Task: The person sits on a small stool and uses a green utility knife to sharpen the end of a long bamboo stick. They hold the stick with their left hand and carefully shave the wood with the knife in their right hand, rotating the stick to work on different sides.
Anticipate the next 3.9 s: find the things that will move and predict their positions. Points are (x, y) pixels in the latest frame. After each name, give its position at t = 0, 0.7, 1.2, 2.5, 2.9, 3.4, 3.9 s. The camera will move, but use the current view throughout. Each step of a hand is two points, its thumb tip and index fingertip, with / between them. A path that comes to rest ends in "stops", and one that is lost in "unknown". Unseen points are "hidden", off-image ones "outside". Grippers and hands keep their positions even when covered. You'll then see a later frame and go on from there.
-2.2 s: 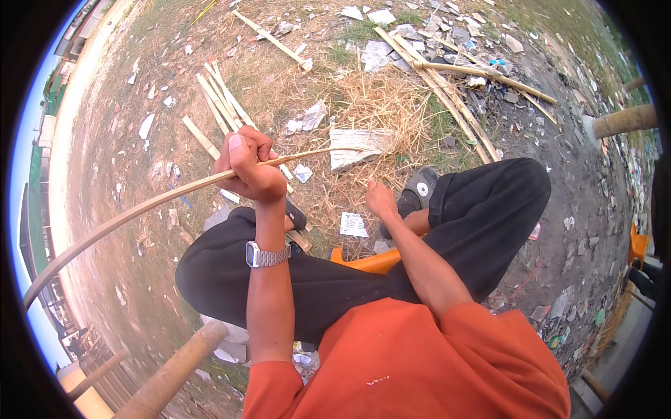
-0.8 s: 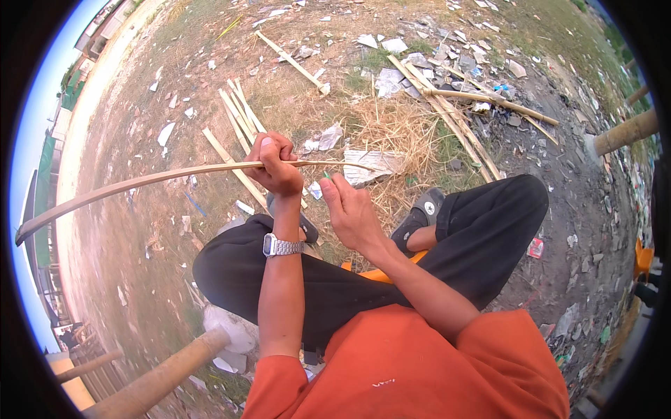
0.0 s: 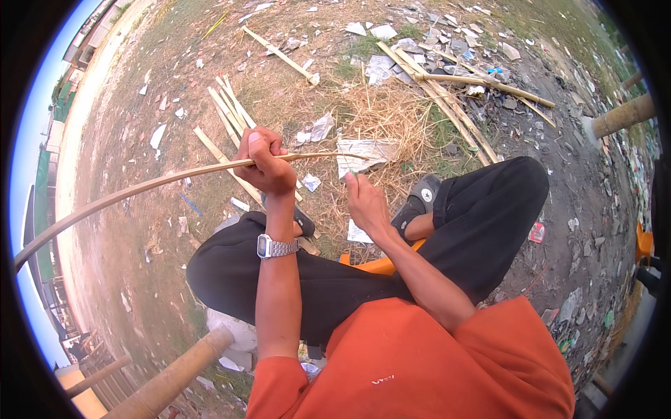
long bamboo stick: (228, 166) (236, 169) (232, 177) (232, 170) (232, 170) (235, 172) (235, 180)
green utility knife: (352, 174) (358, 168) (366, 169) (346, 179) (334, 176) (336, 177) (345, 180)
left hand: (252, 135)/(275, 149) (254, 132)/(275, 151) (251, 137)/(268, 158) (264, 137)/(278, 156) (262, 134)/(282, 151) (266, 130)/(289, 152) (273, 133)/(290, 156)
right hand: (350, 178)/(356, 190) (357, 167)/(361, 179) (367, 168)/(373, 180) (338, 183)/(345, 192) (333, 181)/(341, 191) (330, 181)/(339, 190) (339, 185)/(350, 191)

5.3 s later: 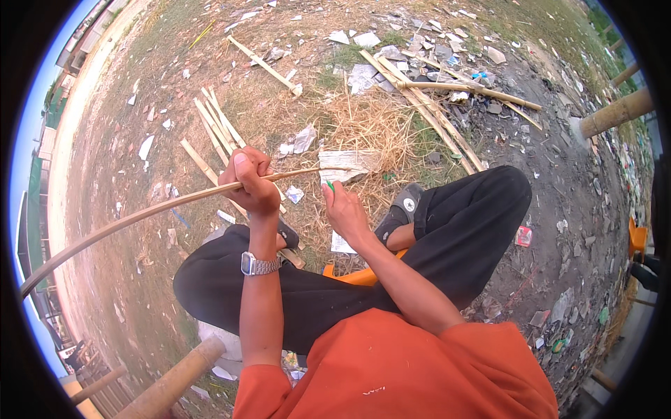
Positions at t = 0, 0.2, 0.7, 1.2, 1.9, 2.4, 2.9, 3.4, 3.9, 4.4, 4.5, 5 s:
green utility knife: (330, 185) (337, 180) (347, 181) (365, 181) (313, 186) (321, 184) (321, 185) (344, 187) (340, 183) (357, 193) (360, 194) (336, 197)
left hand: (237, 153)/(255, 174) (236, 149)/(256, 169) (229, 150)/(247, 171) (232, 151)/(243, 175) (229, 156)/(241, 172) (236, 152)/(255, 169) (244, 153)/(262, 166) (239, 150)/(260, 163) (230, 156)/(248, 172) (228, 151)/(240, 170) (227, 150)/(239, 169) (237, 151)/(249, 162)
right hand: (329, 188)/(338, 193) (335, 183)/(344, 191) (344, 180)/(352, 188) (363, 182)/(374, 187) (312, 195)/(321, 199) (315, 189)/(323, 193) (322, 192)/(331, 197) (339, 189)/(347, 195) (339, 186)/(343, 193) (354, 191)/(363, 195) (355, 194)/(365, 199) (331, 199)/(343, 210)

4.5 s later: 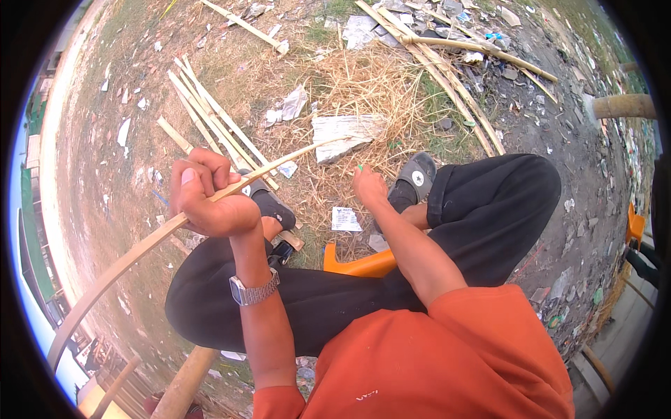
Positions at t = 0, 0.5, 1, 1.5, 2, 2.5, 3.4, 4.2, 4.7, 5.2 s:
long bamboo stick: (171, 226) (167, 211) (171, 213) (172, 212) (167, 203) (168, 196) (186, 212) (173, 202) (180, 210) (186, 207)
green utility knife: (361, 168) (336, 186) (291, 190) (332, 181) (290, 182) (326, 176) (304, 174) (312, 163) (334, 159) (332, 151)
left hand: (183, 168)/(205, 188) (198, 164)/(218, 175) (180, 176)/(231, 178) (185, 163)/(235, 174) (176, 153)/(224, 165) (186, 146)/(227, 158) (202, 149)/(247, 164) (189, 144)/(238, 162) (200, 148)/(249, 167) (212, 143)/(255, 165)
right hand: (356, 169)/(366, 172) (332, 191)/(345, 199) (297, 195)/(301, 212) (326, 187)/(331, 200) (299, 190)/(306, 198) (324, 180)/(326, 193) (308, 182)/(309, 192) (315, 169)/(321, 179) (329, 165)/(335, 174) (335, 157)/(338, 168)

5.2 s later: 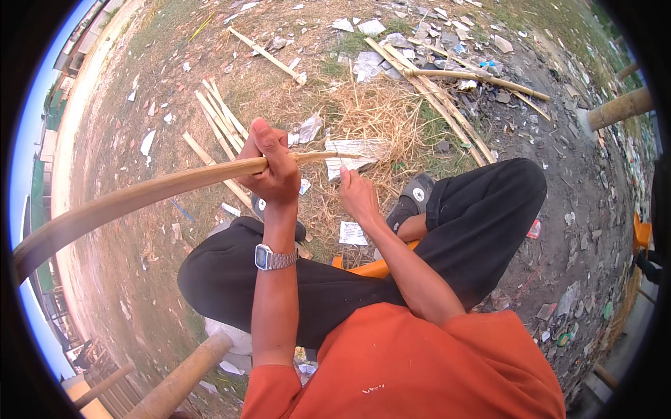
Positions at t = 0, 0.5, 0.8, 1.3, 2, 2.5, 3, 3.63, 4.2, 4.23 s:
long bamboo stick: (229, 170) (234, 134) (239, 133) (232, 148) (244, 138) (242, 138) (226, 122) (248, 113) (256, 97) (257, 93)
green utility knife: (343, 166) (364, 178) (352, 157) (355, 166) (356, 170) (366, 176) (336, 145) (331, 158) (347, 163) (346, 160)
left hand: (259, 123)/(284, 149) (259, 93)/(285, 122) (272, 91)/(295, 119) (256, 99)/(282, 135) (267, 93)/(293, 123) (267, 94)/(292, 123) (278, 91)/(288, 120) (301, 95)/(294, 129) (319, 85)/(296, 126) (319, 83)/(297, 126)
right hand: (346, 170)/(349, 182) (362, 175)/(365, 187) (353, 159)/(351, 174) (355, 165)/(357, 178) (357, 173)/(359, 185) (368, 174)/(370, 187) (340, 146)/(339, 171) (335, 165)/(336, 183) (346, 165)/(350, 181) (346, 164)/(349, 180)

